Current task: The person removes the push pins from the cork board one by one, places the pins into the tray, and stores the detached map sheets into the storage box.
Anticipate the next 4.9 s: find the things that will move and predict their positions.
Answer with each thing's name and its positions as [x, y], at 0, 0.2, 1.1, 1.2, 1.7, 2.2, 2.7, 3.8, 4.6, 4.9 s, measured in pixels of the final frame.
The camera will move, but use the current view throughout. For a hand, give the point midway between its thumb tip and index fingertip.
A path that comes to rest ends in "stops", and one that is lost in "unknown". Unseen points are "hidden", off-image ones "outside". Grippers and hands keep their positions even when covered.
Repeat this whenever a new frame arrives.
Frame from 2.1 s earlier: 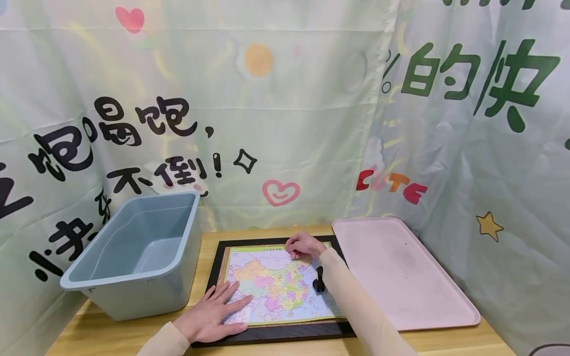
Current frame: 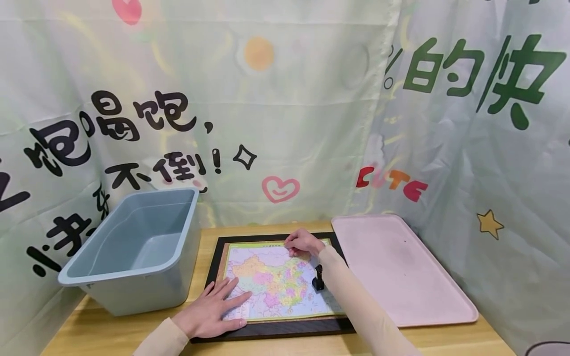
small push pin: [289, 249] [289, 249] [290, 248] [291, 246] [307, 243] [332, 243] [353, 248] [354, 249] hidden hidden
right hand: [289, 247] [289, 248] [293, 245] [294, 245] [309, 241] [336, 241] [357, 248] [359, 247] [337, 257] [337, 260]

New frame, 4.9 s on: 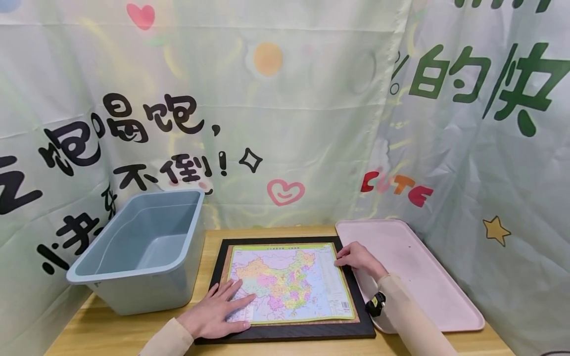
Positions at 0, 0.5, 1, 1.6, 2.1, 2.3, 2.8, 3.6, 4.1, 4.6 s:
green-bordered map sheet: [288, 282] [288, 281] [288, 273] [286, 252] [283, 235] [282, 228] [277, 214] [256, 198] [236, 204] [229, 207]
right hand: [341, 264] [339, 259] [339, 251] [338, 237] [338, 222] [338, 219] [334, 207] [317, 198] [296, 195] [287, 193]

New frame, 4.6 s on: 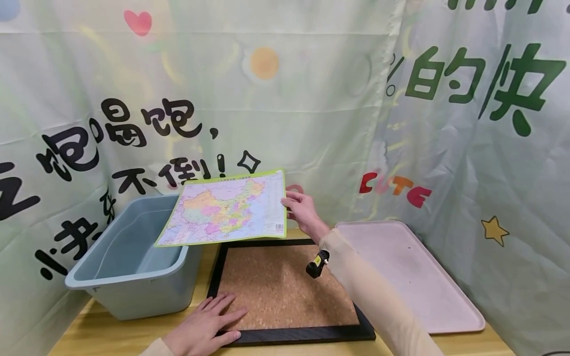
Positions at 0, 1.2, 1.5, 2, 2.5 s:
green-bordered map sheet: [227, 210] [212, 215] [203, 218] [192, 223] [186, 227]
right hand: [285, 195] [266, 188] [258, 191] [245, 189] [234, 191]

